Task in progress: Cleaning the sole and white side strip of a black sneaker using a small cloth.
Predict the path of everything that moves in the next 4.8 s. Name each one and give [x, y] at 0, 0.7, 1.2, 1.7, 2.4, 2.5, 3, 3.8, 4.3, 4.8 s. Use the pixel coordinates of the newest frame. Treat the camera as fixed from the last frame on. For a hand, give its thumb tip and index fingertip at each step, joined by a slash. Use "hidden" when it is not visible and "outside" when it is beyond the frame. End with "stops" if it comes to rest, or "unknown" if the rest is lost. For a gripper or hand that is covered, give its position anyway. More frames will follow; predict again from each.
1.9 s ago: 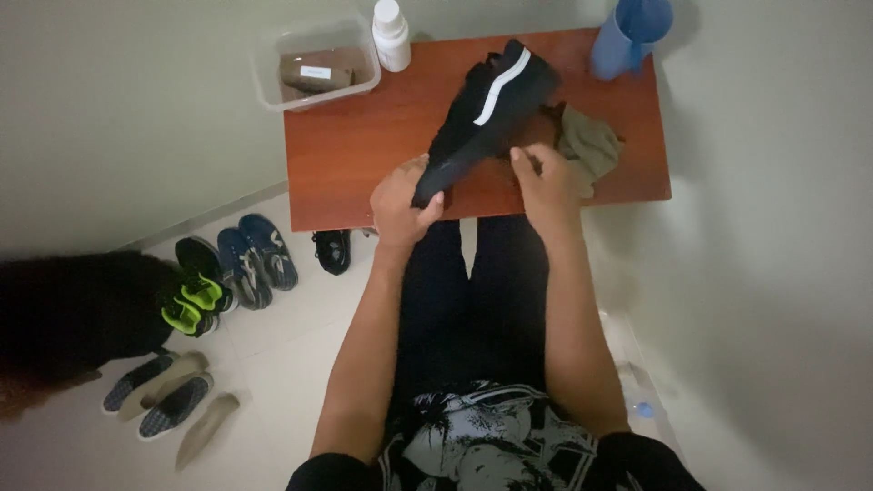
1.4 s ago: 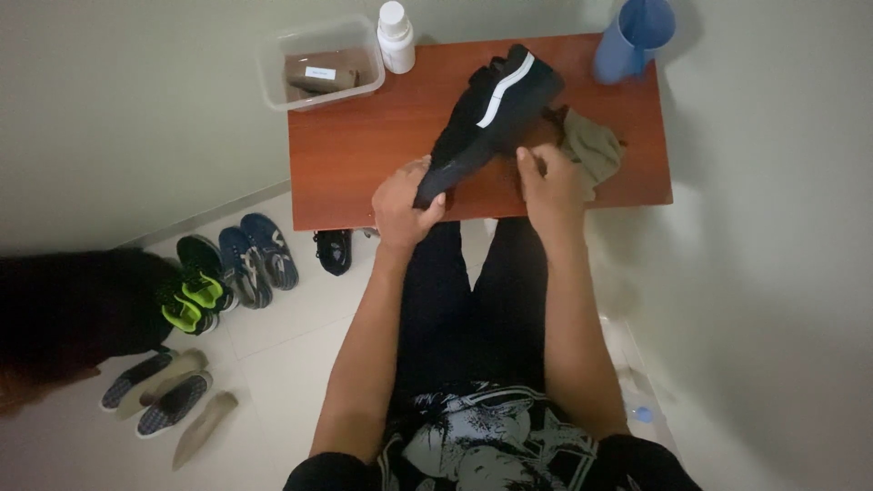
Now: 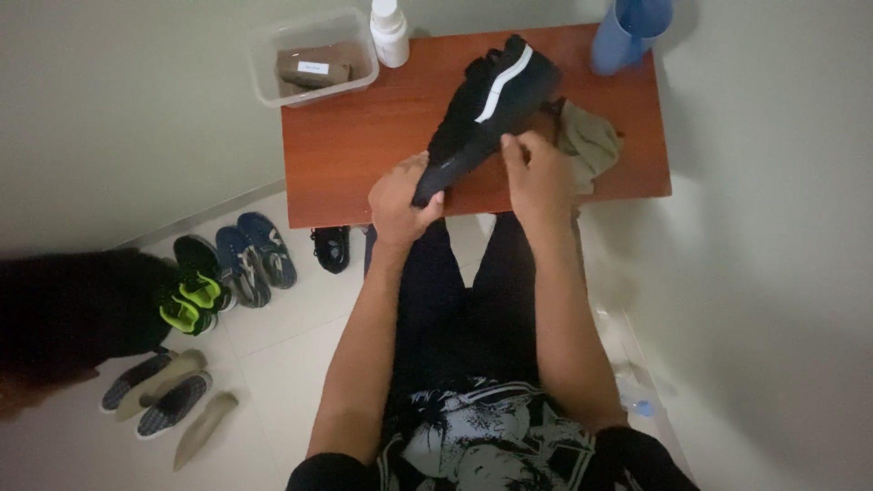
black cleaning brush: [506, 139] [517, 136] [519, 139] [514, 145] [507, 147] [492, 159] [501, 148] [494, 154] [488, 161] [516, 143]
right hand: [508, 137]/[508, 156] [522, 134]/[519, 145] [523, 137]/[518, 151] [516, 142]/[521, 153] [512, 146]/[516, 163] [492, 158]/[502, 170] [502, 143]/[514, 152] [497, 151]/[505, 171] [483, 162]/[499, 176] [516, 143]/[528, 145]

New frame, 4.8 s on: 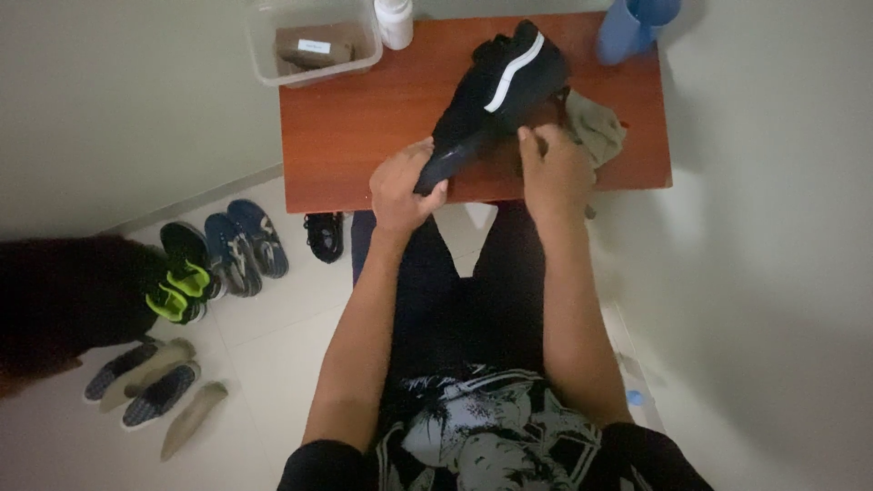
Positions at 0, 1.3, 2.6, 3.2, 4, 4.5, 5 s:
black cleaning brush: [522, 132] [447, 177] [469, 160] [538, 130] [515, 146] [481, 178] [480, 173]
right hand: [523, 132]/[534, 136] [443, 183]/[446, 186] [466, 160]/[477, 166] [538, 125]/[547, 124] [516, 142]/[519, 144] [478, 185]/[485, 181] [476, 173]/[486, 175]

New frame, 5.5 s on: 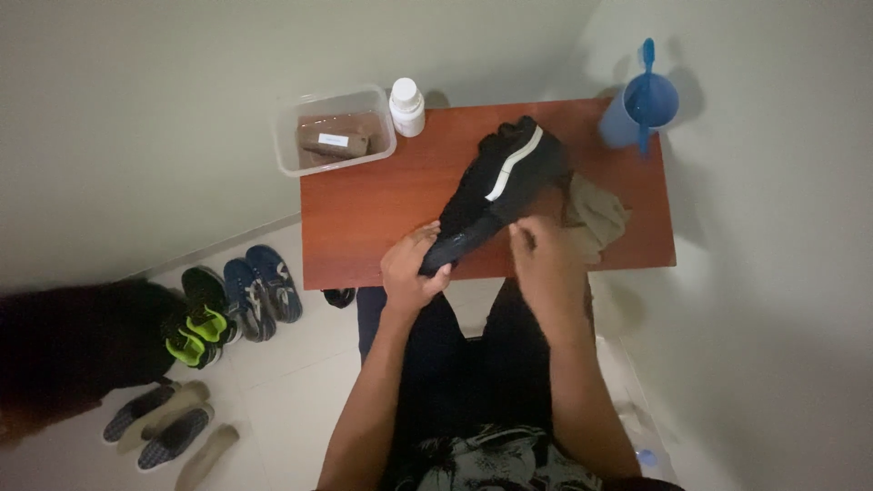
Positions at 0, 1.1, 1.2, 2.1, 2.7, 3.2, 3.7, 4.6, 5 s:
black cleaning brush: [516, 226] [503, 237] [502, 242] [472, 257] [514, 229] [505, 244] [530, 219] [508, 239] [514, 237]
right hand: [514, 225]/[518, 227] [502, 243]/[506, 242] [497, 248]/[501, 242] [467, 266]/[477, 252] [511, 231]/[520, 229] [499, 249]/[506, 249] [530, 220]/[533, 223] [503, 239]/[505, 243] [510, 239]/[511, 243]

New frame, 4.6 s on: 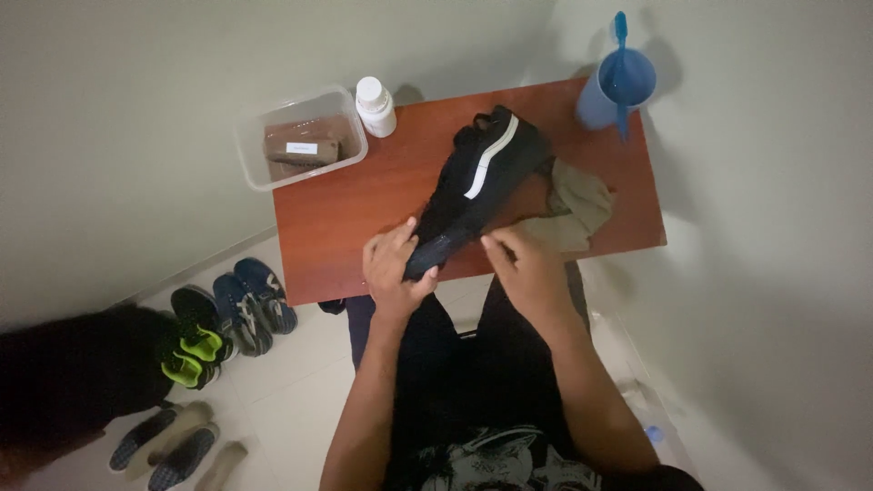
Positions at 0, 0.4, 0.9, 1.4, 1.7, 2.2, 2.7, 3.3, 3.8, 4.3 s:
black cleaning brush: [490, 237] [497, 234] [492, 241] [493, 243] [495, 238] [502, 233] [511, 223] [495, 236] [509, 222] [499, 233]
right hand: [484, 238]/[488, 241] [492, 238]/[495, 240] [492, 243]/[492, 254] [488, 246]/[493, 259] [491, 242]/[499, 253] [499, 233]/[507, 245] [508, 219]/[513, 227] [493, 236]/[498, 254] [507, 221]/[512, 229] [491, 237]/[500, 242]

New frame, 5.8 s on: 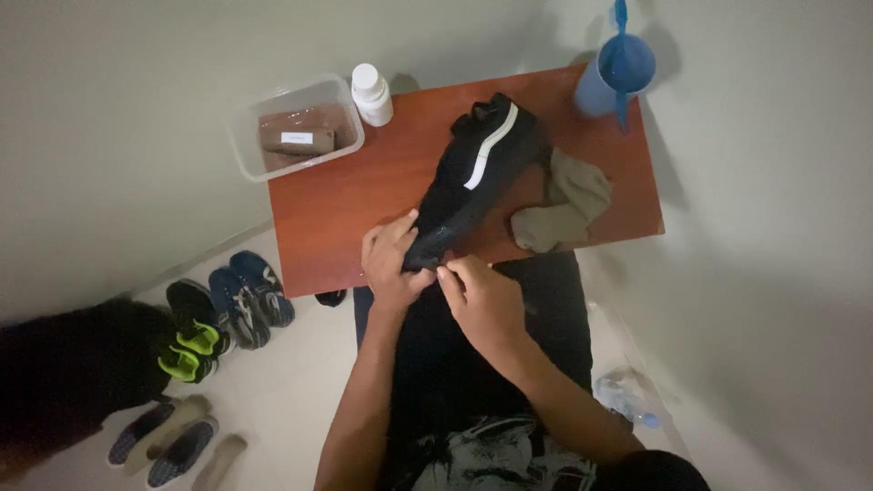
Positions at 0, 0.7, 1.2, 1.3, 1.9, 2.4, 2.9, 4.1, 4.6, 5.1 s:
black cleaning brush: [449, 267] [507, 212] [507, 203] [506, 203] [499, 220] [555, 185] [651, 48] [634, 62] stops
small olive cloth: [569, 202] [569, 202] [569, 202] [569, 202] [569, 202] [569, 202] [569, 202] [567, 182] [518, 205] [513, 211]
left hand: [440, 253]/[420, 232] [440, 258]/[421, 233] [442, 259]/[420, 232] [442, 259]/[420, 233] [439, 257]/[419, 231] [440, 256]/[420, 230] [441, 254]/[420, 231] [452, 249]/[428, 233] [456, 243]/[435, 230] [450, 243]/[438, 231]
right hand: [437, 270]/[452, 272] [504, 212]/[512, 216] [504, 201]/[514, 201] [502, 202]/[512, 203] [496, 221]/[505, 224] [551, 184]/[570, 148] [648, 65]/[652, 69] [519, 243]/[516, 220] [480, 249]/[479, 237] [447, 245]/[446, 238]

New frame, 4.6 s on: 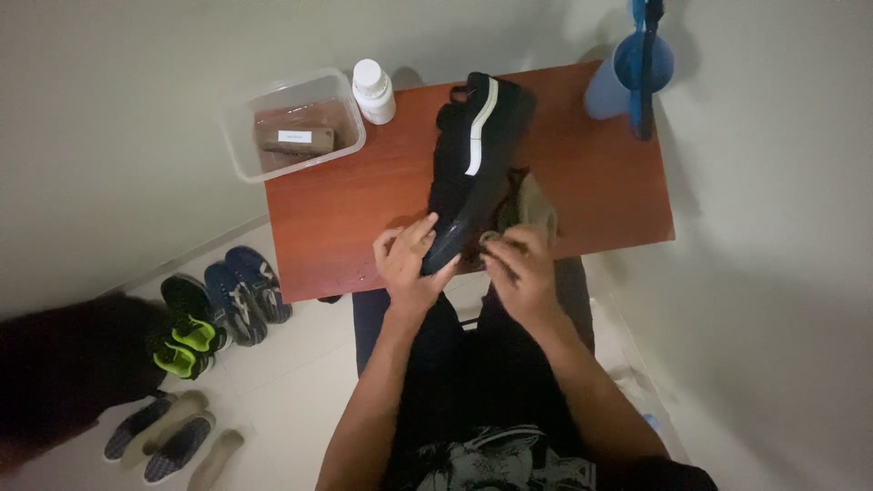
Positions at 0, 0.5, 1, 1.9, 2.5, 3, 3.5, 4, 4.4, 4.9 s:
black sneaker with white stripe: [473, 166] [476, 167] [476, 165] [471, 163] [474, 180] [472, 182] [455, 193] [461, 188] [456, 184] [458, 181]
black cleaning brush: [648, 65] [648, 65] [648, 65] [648, 65] [658, 67] [661, 69] [684, 164] [522, 199] [510, 196] [506, 197]
small olive cloth: [528, 215] [523, 221] [506, 226] [526, 223] stops
left hand: [460, 248]/[438, 236] [453, 248]/[442, 236] [459, 250]/[440, 235] [452, 245]/[430, 230] [451, 258]/[425, 242] [450, 257]/[423, 243] [399, 266]/[382, 242] [431, 250]/[408, 212] [433, 245]/[412, 211] [440, 242]/[421, 208]
right hand: [484, 255]/[484, 243] [451, 252]/[450, 244] [476, 214]/[484, 211] [582, 195]/[575, 179] [675, 94]/[658, 108] [667, 100]/[675, 104] [646, 199]/[643, 200] [502, 180]/[539, 224] [485, 189]/[532, 199] [489, 182]/[528, 195]

